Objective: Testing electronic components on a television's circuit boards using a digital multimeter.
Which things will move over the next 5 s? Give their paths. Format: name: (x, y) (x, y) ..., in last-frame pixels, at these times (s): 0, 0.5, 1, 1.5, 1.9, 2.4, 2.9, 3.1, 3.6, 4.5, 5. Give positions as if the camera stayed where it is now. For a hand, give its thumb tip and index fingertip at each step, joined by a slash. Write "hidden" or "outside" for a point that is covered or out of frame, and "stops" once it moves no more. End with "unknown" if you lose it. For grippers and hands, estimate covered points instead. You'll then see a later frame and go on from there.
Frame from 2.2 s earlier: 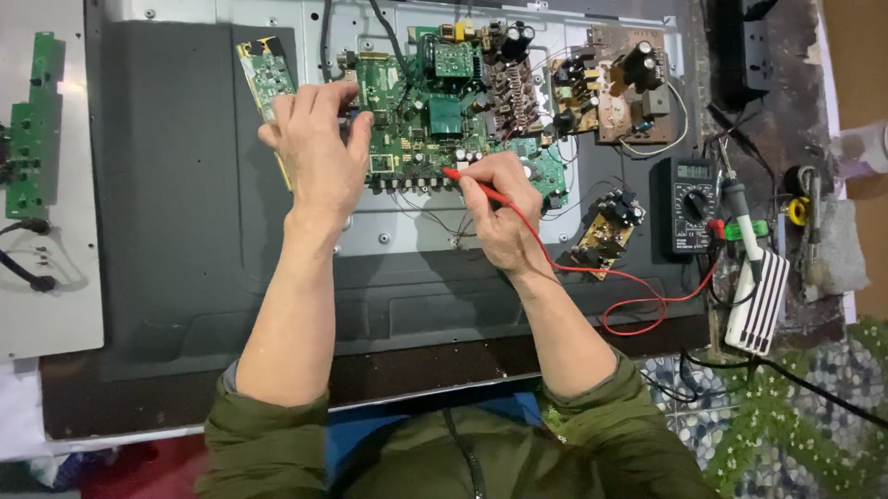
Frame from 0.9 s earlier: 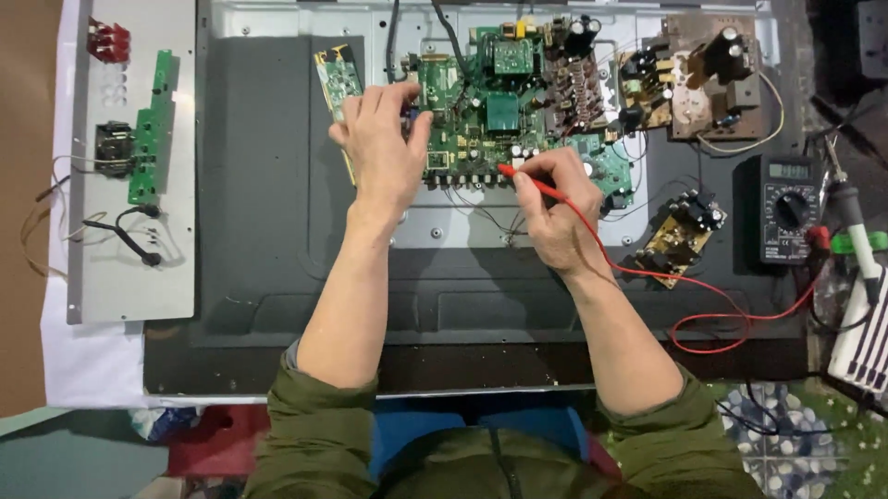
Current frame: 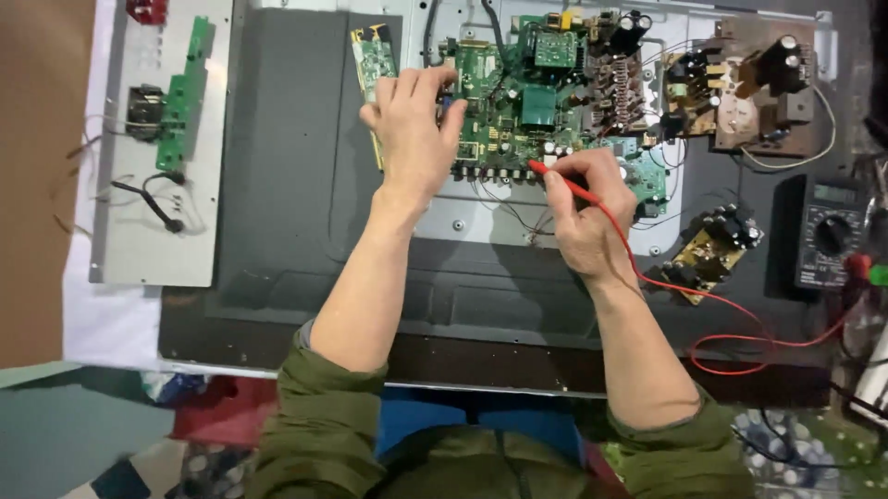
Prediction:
red multimeter test probe: (563, 182) (578, 176) (576, 176) (578, 170) (574, 170) (575, 170) (575, 169) (576, 170) (596, 129) (561, 148) (560, 148)
right hand: (554, 171)/(553, 178) (571, 162)/(566, 169) (568, 162)/(567, 166) (572, 156)/(565, 162) (566, 160)/(565, 161) (569, 164)/(570, 161) (568, 164)/(568, 162) (569, 164)/(569, 162) (587, 120)/(584, 125) (549, 142)/(543, 141) (546, 142)/(541, 143)

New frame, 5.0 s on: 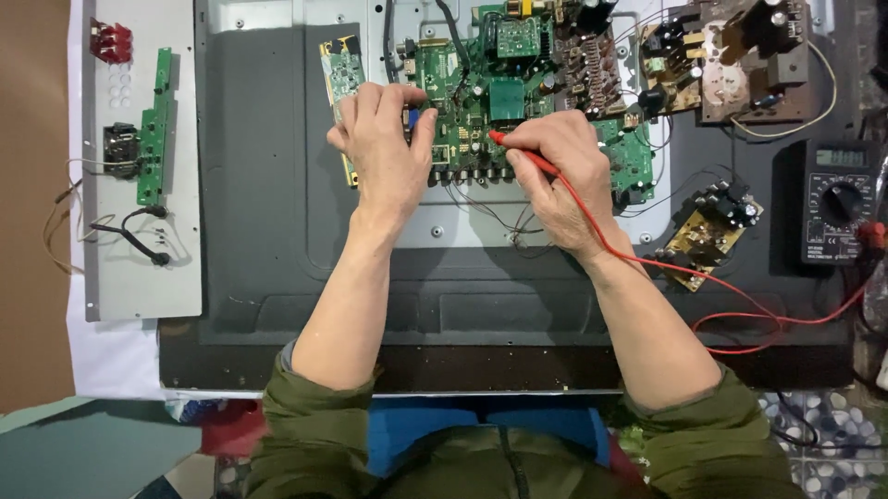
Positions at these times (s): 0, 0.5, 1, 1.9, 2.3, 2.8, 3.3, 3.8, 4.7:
red multimeter test probe: (524, 152) (523, 152) (523, 151) (524, 154) (530, 161) (542, 164) stops
left hand: (430, 112)/(422, 103) (430, 112)/(422, 103) (431, 112)/(423, 102) (454, 119)/(448, 112) (440, 123)/(439, 123) (469, 164)/(457, 162) (468, 156)/(459, 164) stops
right hand: (509, 148)/(505, 150) (510, 150)/(506, 151) (511, 148)/(505, 149) (508, 150)/(504, 150) (518, 155)/(510, 157) (525, 155)/(526, 156) (525, 155)/(524, 157) (535, 151)/(535, 155) (532, 153)/(532, 156)

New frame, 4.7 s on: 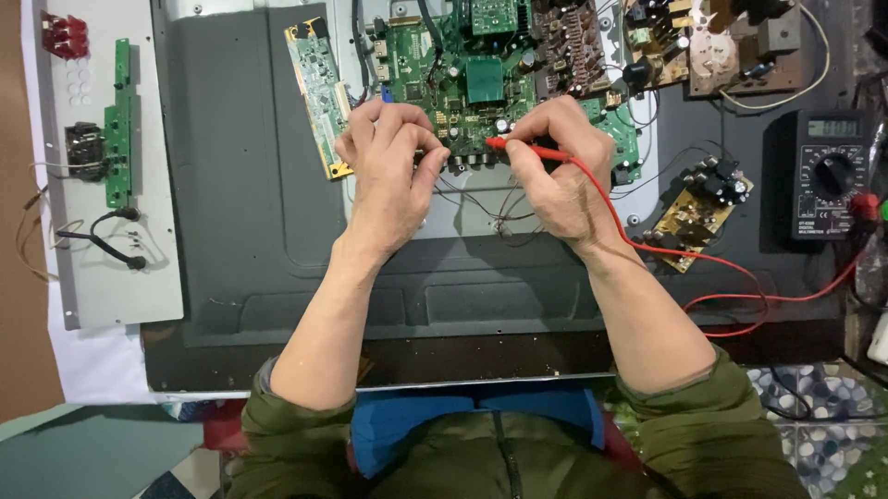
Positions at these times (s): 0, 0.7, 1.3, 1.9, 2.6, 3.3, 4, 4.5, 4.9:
right hand: (512, 137)/(512, 141) (511, 138)/(512, 141) (511, 135)/(512, 138) (511, 137)/(511, 142) (510, 141)/(508, 147) (500, 145)/(502, 156) (507, 144)/(509, 153) (502, 145)/(502, 154) (497, 151)/(497, 160)

